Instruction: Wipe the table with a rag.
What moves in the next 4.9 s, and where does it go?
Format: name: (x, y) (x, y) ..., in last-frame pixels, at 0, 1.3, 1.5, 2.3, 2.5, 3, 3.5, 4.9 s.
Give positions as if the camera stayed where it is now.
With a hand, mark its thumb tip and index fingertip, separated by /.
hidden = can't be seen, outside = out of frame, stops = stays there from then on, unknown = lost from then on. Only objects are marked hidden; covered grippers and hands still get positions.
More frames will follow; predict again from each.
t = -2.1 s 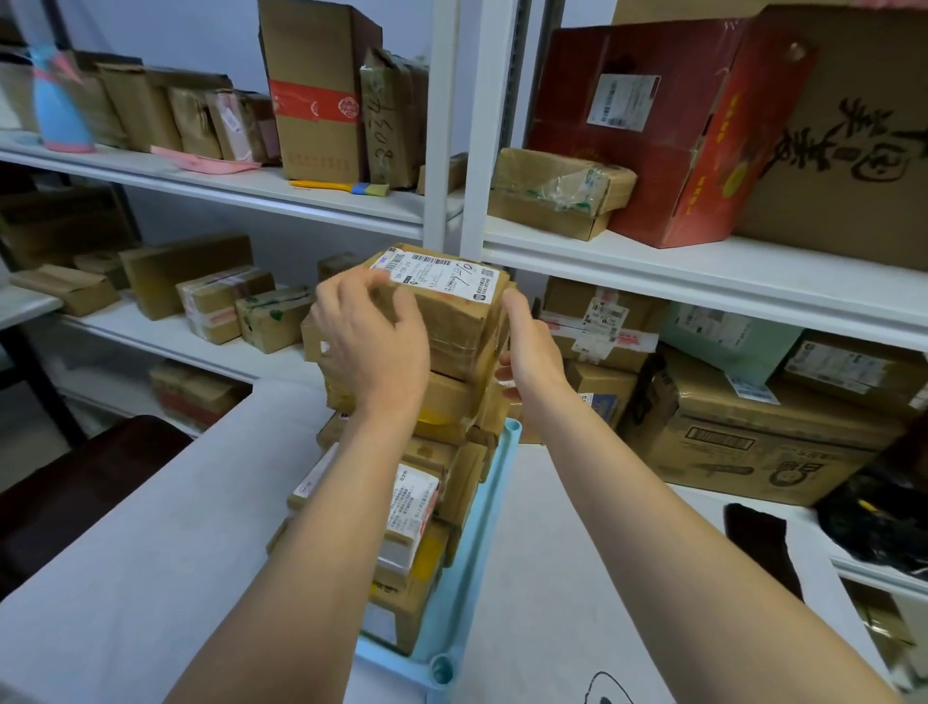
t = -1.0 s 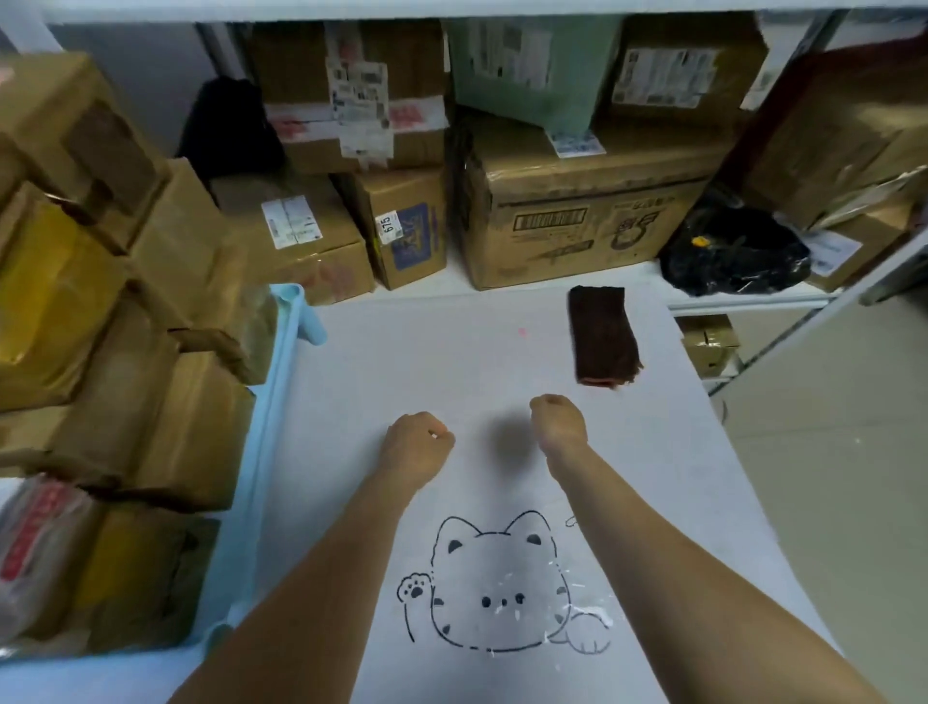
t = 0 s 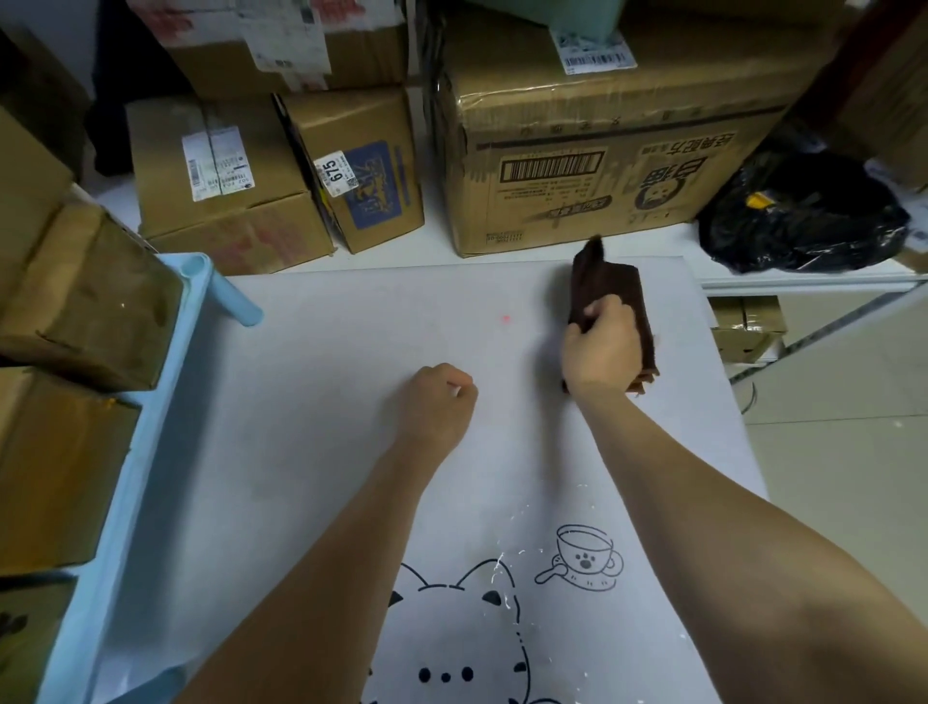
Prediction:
dark brown rag: (610, 312) (330, 348) (368, 332) (512, 324) (441, 338) (627, 359) (661, 449) (279, 527)
left hand: (463, 384)/(472, 383) (356, 457)/(319, 428) (347, 463)/(325, 435) (386, 453)/(371, 420) (401, 445)/(382, 412) (462, 446)/(449, 416) (409, 482)/(405, 454) (247, 584)/(249, 577)
right hand: (581, 325)/(587, 313) (328, 376)/(297, 350) (371, 351)/(340, 321) (495, 341)/(495, 297) (439, 366)/(404, 332) (608, 382)/(596, 335) (618, 453)/(639, 408) (338, 528)/(286, 513)

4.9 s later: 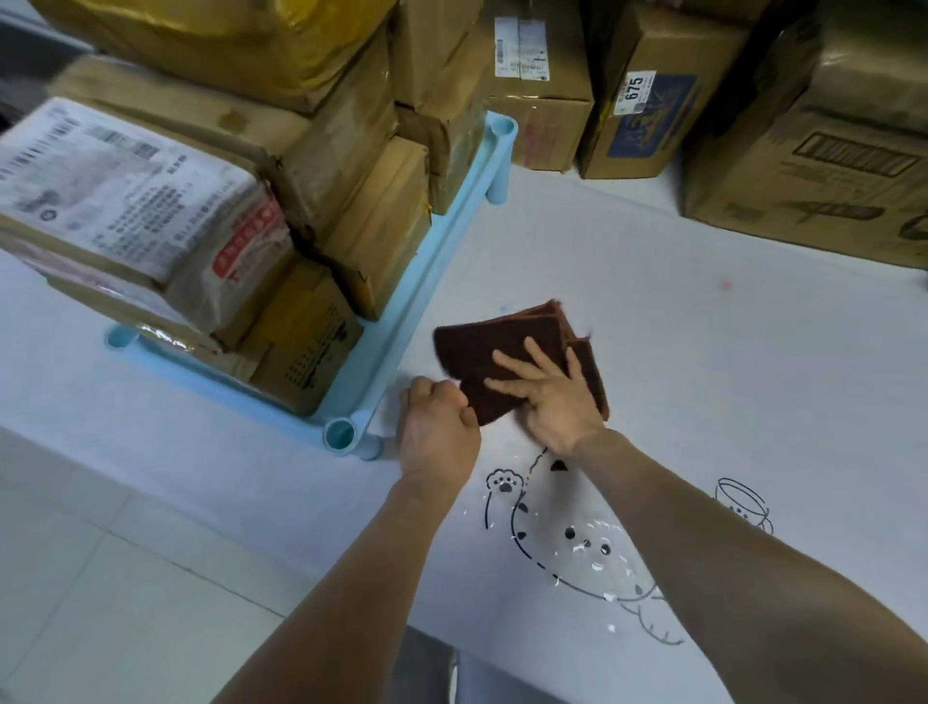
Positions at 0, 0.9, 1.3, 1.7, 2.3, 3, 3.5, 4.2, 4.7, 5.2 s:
dark brown rag: (519, 366) (678, 464) (814, 541) (886, 649) (618, 535) (484, 518) (579, 585) (525, 484) (551, 401) (566, 284)
left hand: (462, 402)/(458, 399) (529, 443)/(527, 412) (587, 466)/(586, 435) (591, 490)/(588, 462) (485, 498)/(484, 471) (539, 534)/(518, 467) (630, 635)/(616, 572) (578, 467)/(543, 424) (605, 408)/(589, 365) (608, 284)/(601, 250)
right hand: (527, 398)/(487, 367) (625, 490)/(631, 430) (738, 550)/(766, 492) (792, 641)/(838, 594) (622, 555)/(609, 503) (684, 498)/(683, 461) (698, 512)/(673, 468) (702, 474)/(676, 436) (677, 385)/(663, 353) (691, 361)/(687, 332)

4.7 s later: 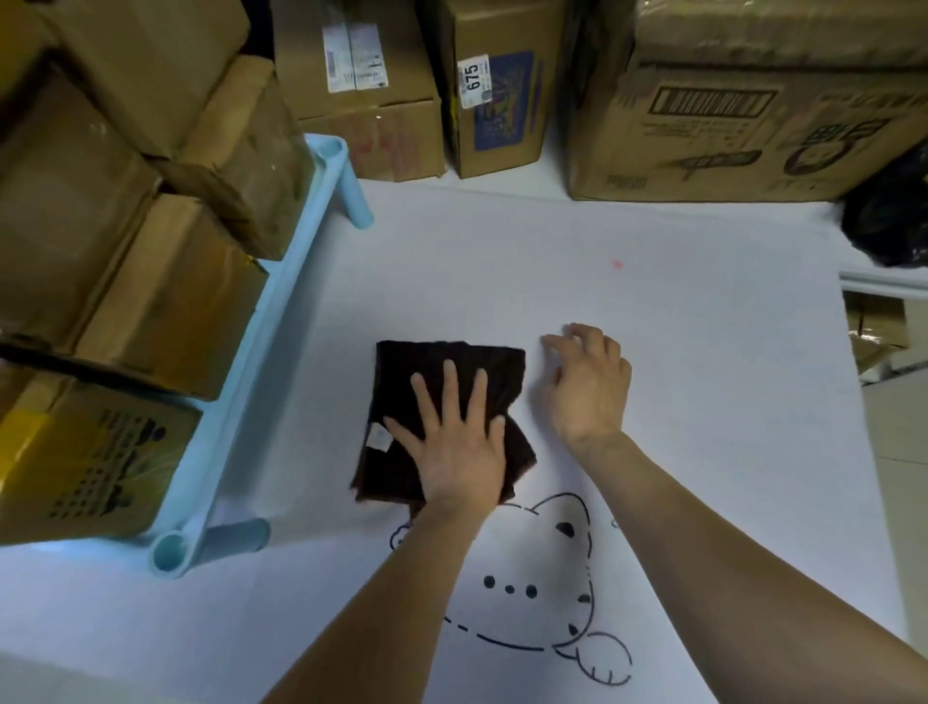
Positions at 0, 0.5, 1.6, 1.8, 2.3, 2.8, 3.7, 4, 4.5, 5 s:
dark brown rag: (442, 418) (442, 288) (735, 312) (715, 320) (614, 373) (547, 519) (785, 648) (764, 619) (671, 492) (639, 349)
left hand: (498, 413)/(477, 370) (484, 280)/(472, 245) (775, 344)/(807, 323) (749, 342)/(782, 324) (669, 393)/(665, 348) (614, 543)/(594, 484) outside/(853, 653) (840, 693)/(841, 629) (733, 530)/(727, 477) (672, 371)/(684, 334)
right hand: (566, 373)/(550, 340) (582, 343)/(574, 312) (761, 420)/(750, 404) (802, 451)/(790, 430) (832, 478)/(816, 445) (778, 522)/(750, 479) (831, 559)/(796, 510) (869, 528)/(837, 479) (790, 486)/(773, 441) (767, 429)/(772, 418)

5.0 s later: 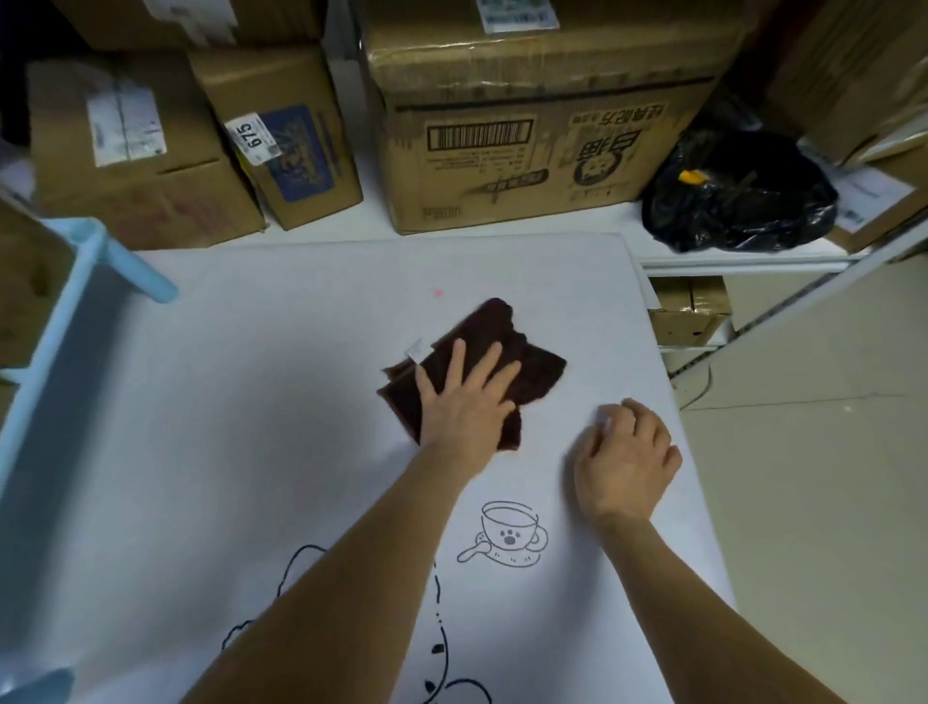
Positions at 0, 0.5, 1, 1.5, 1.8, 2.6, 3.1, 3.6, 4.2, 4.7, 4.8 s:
dark brown rag: (473, 377) (498, 268) (506, 335) (302, 415) (275, 444) (544, 586) (248, 653) (269, 570) (267, 553) (260, 453) (260, 415)
left hand: (505, 394)/(512, 354) (538, 278)/(539, 245) (523, 352)/(548, 325) (360, 395)/(339, 359) (328, 423)/(292, 395) (608, 652)/(615, 582) (309, 672)/(299, 600) (321, 595)/(323, 529) (272, 522)/(252, 484) (223, 467)/(205, 420) (214, 455)/(193, 405)
right hand: (597, 431)/(604, 418) (580, 406)/(587, 391) (612, 417)/(628, 402) (488, 415)/(494, 386) (480, 437)/(463, 403) (570, 503)/(566, 468) (416, 572)/(418, 527) (341, 568)/(350, 560) (288, 517)/(324, 501) (324, 429)/(306, 420) (327, 415)/(306, 398)

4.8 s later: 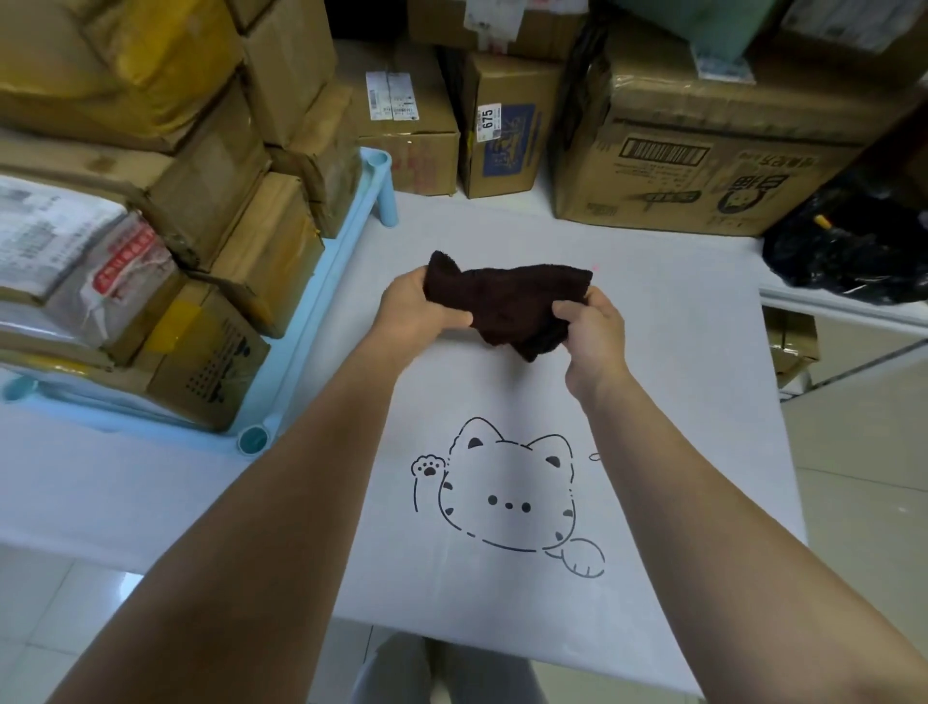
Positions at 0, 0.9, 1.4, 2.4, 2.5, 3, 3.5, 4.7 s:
dark brown rag: (509, 303) (497, 403) (495, 408) (330, 298) (309, 293) (264, 298) (261, 284) (206, 356)
left hand: (468, 325)/(458, 288) (456, 398)/(419, 372) (451, 426)/(467, 377) (301, 336)/(280, 328) (285, 344)/(276, 332) (285, 361)/(272, 352) (276, 354)/(282, 341) (301, 262)/(292, 255)
right hand: (554, 316)/(553, 295) (542, 393)/(572, 396) (525, 431)/(521, 378) (362, 261)/(380, 260) (336, 255)/(362, 256) (309, 279)/(321, 267) (313, 275)/(317, 264) (363, 235)/(356, 220)

